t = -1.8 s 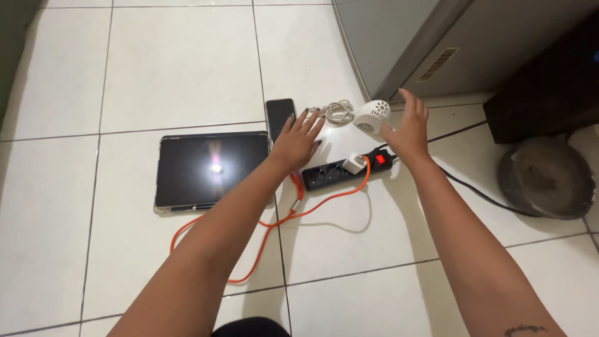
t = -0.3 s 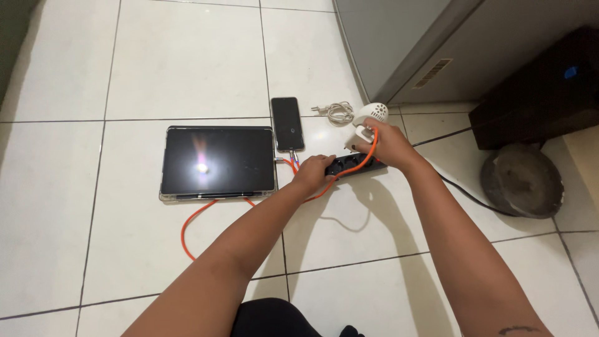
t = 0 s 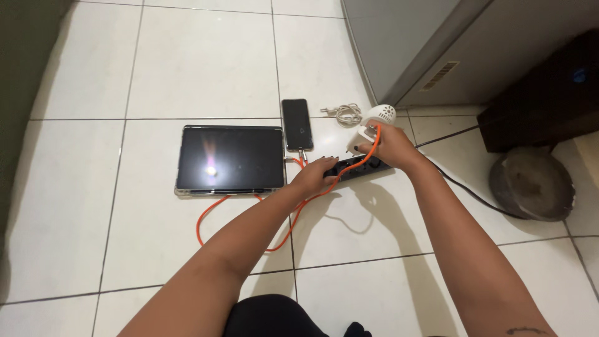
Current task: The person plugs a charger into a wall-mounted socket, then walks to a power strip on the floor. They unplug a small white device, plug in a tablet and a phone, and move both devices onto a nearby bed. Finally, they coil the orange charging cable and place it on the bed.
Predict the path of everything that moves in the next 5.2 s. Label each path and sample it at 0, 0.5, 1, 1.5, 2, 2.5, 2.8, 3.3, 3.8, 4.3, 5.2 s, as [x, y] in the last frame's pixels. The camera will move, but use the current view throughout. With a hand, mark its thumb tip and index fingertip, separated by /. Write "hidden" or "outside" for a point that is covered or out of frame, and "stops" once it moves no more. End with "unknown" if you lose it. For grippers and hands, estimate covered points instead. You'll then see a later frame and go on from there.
white charger with orange cable: [362, 139] [310, 182] [270, 232] stops
left hand: [337, 178]/[337, 157] [295, 221]/[305, 204] [274, 279]/[274, 285] [226, 194]/[186, 148] [229, 201]/[182, 154] [230, 201]/[181, 156] [234, 199]/[196, 153] [251, 180]/[234, 149] [235, 198]/[190, 148] [236, 198]/[191, 150] [291, 169]/[262, 132]
right hand: [357, 148]/[363, 131] [312, 182]/[308, 176] [276, 232]/[272, 215] [288, 162]/[287, 155] [285, 161]/[286, 157] [285, 160]/[284, 155] [287, 160]/[284, 155] [286, 161]/[286, 154] [288, 160]/[283, 154] [303, 159]/[308, 154] [285, 146]/[313, 125]

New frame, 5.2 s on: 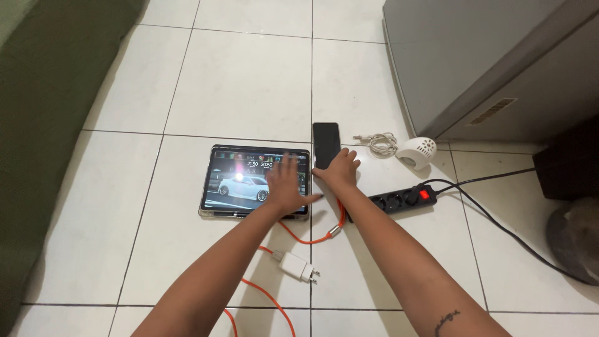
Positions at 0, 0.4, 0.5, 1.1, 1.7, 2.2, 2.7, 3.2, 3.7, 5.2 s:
tablet in a clear case: [256, 182] [258, 183] [259, 181] [258, 173] [256, 173] [242, 182] [250, 191] [247, 185] [221, 176] [168, 135]
black smartphone: [327, 145] [326, 149] [327, 152] [326, 151] [327, 149] [319, 138] [288, 127] [276, 124] [240, 121] [210, 79]
left hand: [317, 198]/[291, 157] [224, 184]/[196, 183] [218, 188]/[195, 189] [196, 192]/[206, 197] [196, 192]/[212, 180] [186, 208]/[198, 193] [181, 216]/[193, 202] [176, 223]/[188, 207] [145, 216]/[160, 200] [300, 123]/[275, 98]
right hand: [313, 172]/[344, 153] [315, 178]/[345, 157] [314, 181]/[345, 161] [316, 180]/[351, 163] [343, 165]/[339, 164] [341, 150]/[334, 147] [314, 122]/[306, 124] [297, 115]/[288, 119] [266, 110]/[259, 115] [343, 117]/[335, 99]

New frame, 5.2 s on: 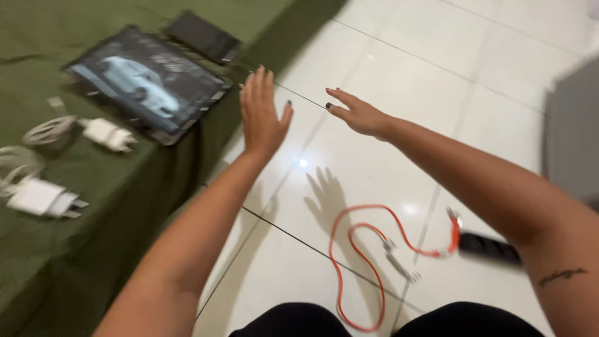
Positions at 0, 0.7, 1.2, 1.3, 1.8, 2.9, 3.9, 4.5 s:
white charger with orange cable: [395, 260] [395, 260] [395, 260] [395, 260] [395, 260] [307, 120] [296, 165] [296, 168]
black power strip: [496, 250] [496, 250] [380, 201] [380, 201] [410, 211] stops
left hand: [287, 105]/[266, 73] [371, 197]/[368, 162] [319, 250]/[329, 203] [324, 250]/[333, 205] [361, 250]/[367, 210] [318, 138]/[331, 137] [304, 138]/[311, 167] [304, 151]/[311, 178]
right hand: [331, 108]/[327, 91] [444, 193]/[443, 176] [385, 215]/[385, 179] [381, 216]/[378, 183] [408, 226]/[409, 197] [324, 197]/[313, 204] [324, 170]/[320, 183] [322, 178]/[322, 193]

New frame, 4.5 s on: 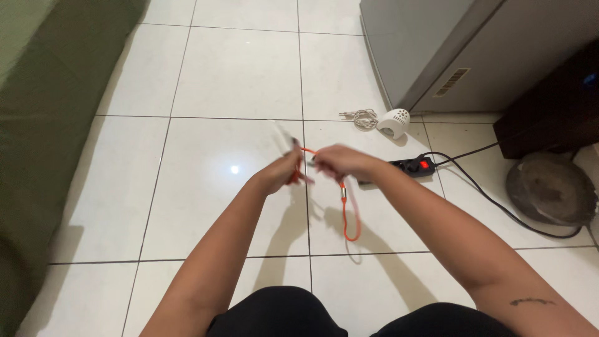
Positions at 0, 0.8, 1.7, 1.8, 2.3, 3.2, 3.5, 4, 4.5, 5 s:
white charger with orange cable: [294, 157] [287, 143] [273, 145] [274, 145] [300, 158] [418, 217] [421, 214] [416, 223] [401, 223] [298, 185]
left hand: [296, 139]/[307, 161] [273, 119]/[310, 134] [290, 138]/[295, 133] [291, 136]/[296, 131] [308, 154]/[312, 155] [415, 213]/[421, 188] [419, 205]/[424, 179] [406, 213]/[425, 189] [394, 215]/[406, 194] [276, 190]/[275, 162]
right hand: [317, 160]/[320, 173] [310, 181]/[309, 194] [309, 179]/[306, 175] [310, 176]/[308, 170] [321, 142]/[309, 146] [427, 209]/[422, 217] [426, 204]/[430, 208] [427, 212]/[429, 208] [406, 224]/[408, 215] [290, 196]/[289, 191]

